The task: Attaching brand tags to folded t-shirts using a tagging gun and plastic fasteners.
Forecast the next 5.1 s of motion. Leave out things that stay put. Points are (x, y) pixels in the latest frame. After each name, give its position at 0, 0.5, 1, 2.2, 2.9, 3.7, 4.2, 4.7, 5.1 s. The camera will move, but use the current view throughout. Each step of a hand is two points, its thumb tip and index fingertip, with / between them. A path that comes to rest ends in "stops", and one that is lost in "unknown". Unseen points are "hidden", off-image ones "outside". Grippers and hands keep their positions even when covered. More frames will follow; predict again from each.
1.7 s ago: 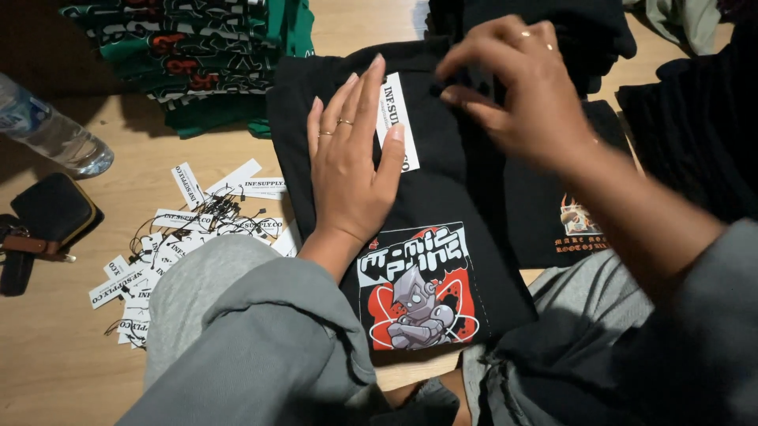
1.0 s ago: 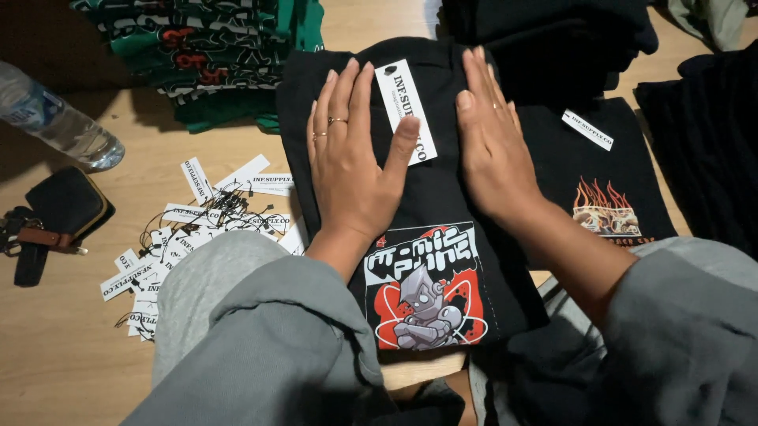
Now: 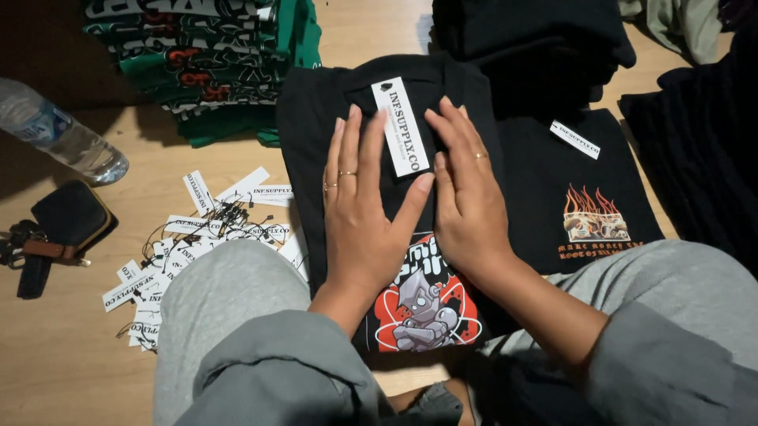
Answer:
black t-shirt with red robot print: (405, 207) (405, 207) (405, 207) (404, 209) (401, 210) (402, 195) (407, 194) (416, 191) (463, 184)
white brand tag with string: (400, 127) (386, 127) (387, 127) (399, 125) (392, 128) (398, 111) (400, 107) (415, 99) (455, 93)
left hand: (425, 181)/(380, 118) (406, 176)/(388, 128) (400, 177)/(386, 129) (312, 170)/(264, 161) (294, 109)/(280, 113) (293, 96)/(282, 102) (320, 159)/(317, 179) (313, 149)/(304, 152) (365, 151)/(348, 145)
right hand: (439, 163)/(429, 118) (433, 165)/(430, 116) (434, 168)/(405, 104) (486, 154)/(517, 143) (476, 127)/(492, 112) (478, 96)/(481, 105) (498, 130)/(484, 162) (497, 147)/(497, 155) (545, 133)/(540, 139)

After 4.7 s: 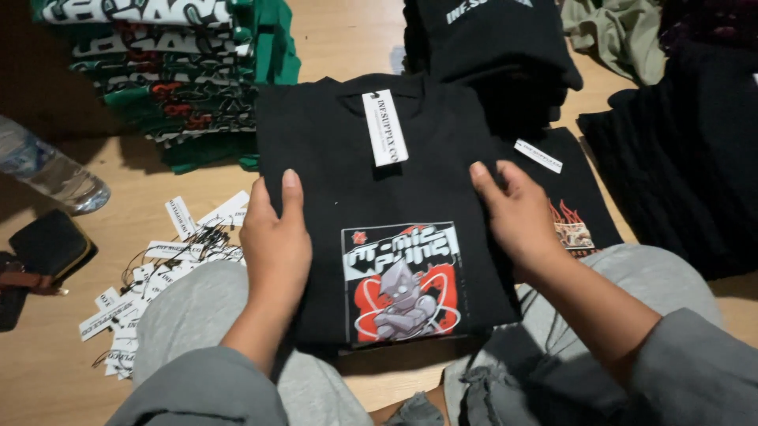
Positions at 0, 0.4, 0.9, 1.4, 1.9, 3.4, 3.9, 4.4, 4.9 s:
black t-shirt with red robot print: (388, 213) (435, 205) (436, 222) (417, 207) (531, 220) stops
black hallucination t-shirt: hidden (192, 327) (192, 327) (192, 327) (192, 327) (192, 327) (373, 259) (374, 231) (381, 224)
white brand tag with string: (385, 128) (423, 122) (403, 160) (393, 156) (516, 169) stops
left hand: (292, 176)/(285, 178) (341, 176)/(326, 171) (354, 212)/(332, 203) (377, 248)/(339, 226) (397, 213)/(354, 199) (327, 189)/(293, 164) (284, 203)/(262, 201) (269, 148)/(258, 138) (302, 164)/(280, 193)
right hand: (468, 168)/(469, 176) (512, 154)/(509, 160) (500, 182)/(497, 163) (491, 224)/(504, 188) (481, 196)/(488, 174) (424, 191)/(445, 162) (428, 181)/(446, 166) (459, 158)/(467, 144) (434, 178)/(470, 190)

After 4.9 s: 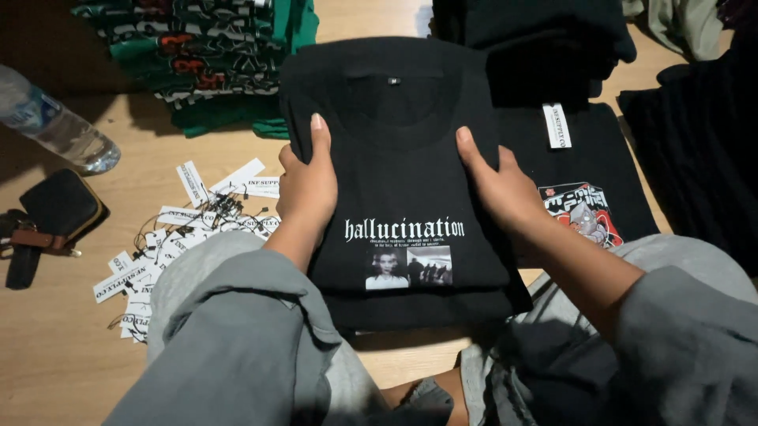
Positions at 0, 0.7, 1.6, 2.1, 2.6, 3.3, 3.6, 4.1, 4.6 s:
black hallucination t-shirt: (400, 180) (426, 242) (411, 245) (425, 245) stops
left hand: (317, 114)/(293, 149) (328, 178)/(309, 188) (392, 121)/(389, 93) (420, 121)/(413, 90) (409, 141)/(416, 121) (409, 139)/(408, 134) (410, 138)/(408, 135) (262, 170)/(259, 147) (286, 236)/(287, 237)
right hand: (459, 135)/(494, 154) (494, 189)/(512, 209) (408, 144)/(403, 108) (434, 148)/(429, 111) (427, 144)/(433, 143) (421, 136)/(418, 133) (420, 134)/(419, 135) (429, 129)/(432, 133) (427, 129)/(430, 133)

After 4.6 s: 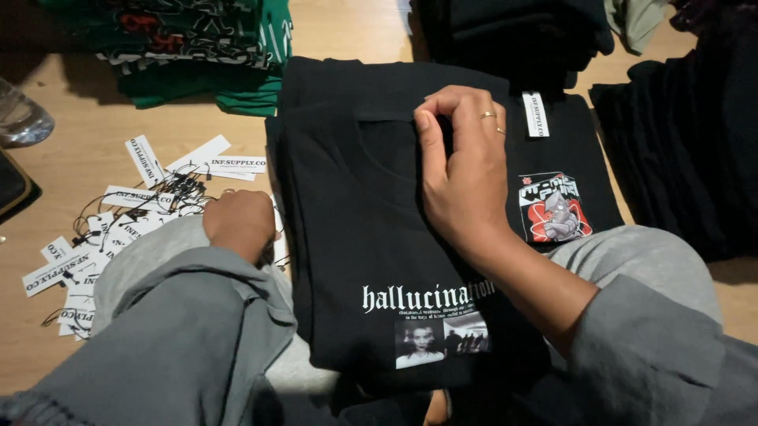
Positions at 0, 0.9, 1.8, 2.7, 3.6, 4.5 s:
left hand: (259, 223)/(260, 224) (295, 133)/(290, 120) (443, 130)/(435, 92) (417, 103)/(421, 88) (375, 105)/(371, 83) (430, 96)/(424, 61)
right hand: (420, 114)/(423, 119) (419, 115)/(413, 113) (416, 145)/(415, 121) (407, 152)/(405, 133) (412, 136)/(404, 158) (430, 129)/(424, 157)

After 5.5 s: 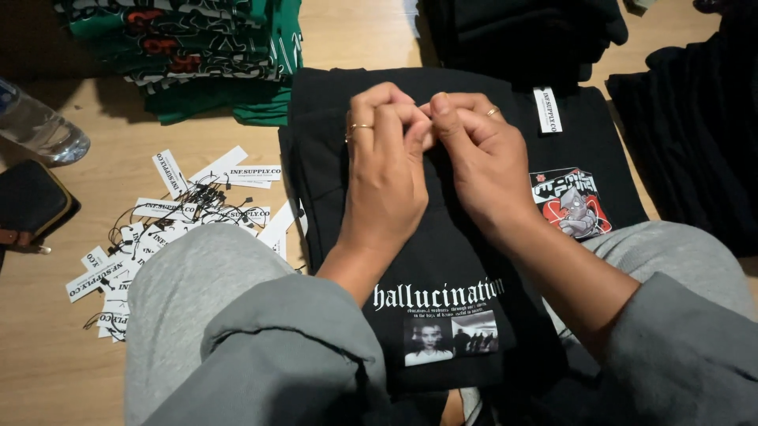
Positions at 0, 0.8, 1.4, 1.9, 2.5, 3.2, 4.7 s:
left hand: (423, 123)/(421, 116) (409, 117)/(403, 115) (411, 115)/(402, 132) (412, 116)/(404, 132) (410, 118)/(402, 131) (409, 119)/(401, 130) (433, 119)/(417, 138)
right hand: (438, 108)/(421, 146) (431, 130)/(429, 115) (431, 116)/(426, 113) (431, 111)/(425, 114) (428, 121)/(423, 115) (426, 125)/(422, 115) (454, 120)/(427, 113)

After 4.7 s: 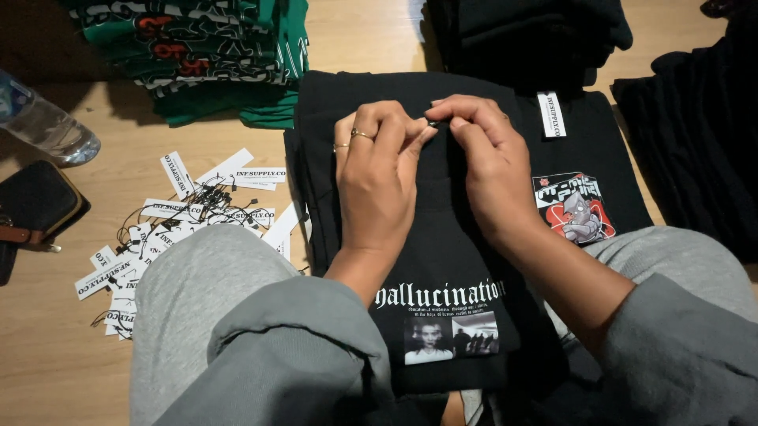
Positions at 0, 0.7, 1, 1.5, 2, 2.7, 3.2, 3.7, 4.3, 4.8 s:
left hand: (436, 124)/(419, 142) (431, 124)/(426, 114) (430, 127)/(430, 123) (427, 125)/(430, 125) (427, 125)/(424, 128) (429, 129)/(428, 128) (427, 126)/(430, 123) (427, 130)/(428, 128) (417, 132)/(418, 129) (453, 138)/(418, 126)
right hand: (457, 124)/(430, 118) (439, 126)/(437, 118) (437, 127)/(438, 118) (443, 133)/(435, 119) (441, 125)/(436, 117) (440, 124)/(437, 123) (453, 115)/(445, 113) (443, 124)/(445, 124) (578, 109)/(585, 108) (580, 124)/(582, 117)

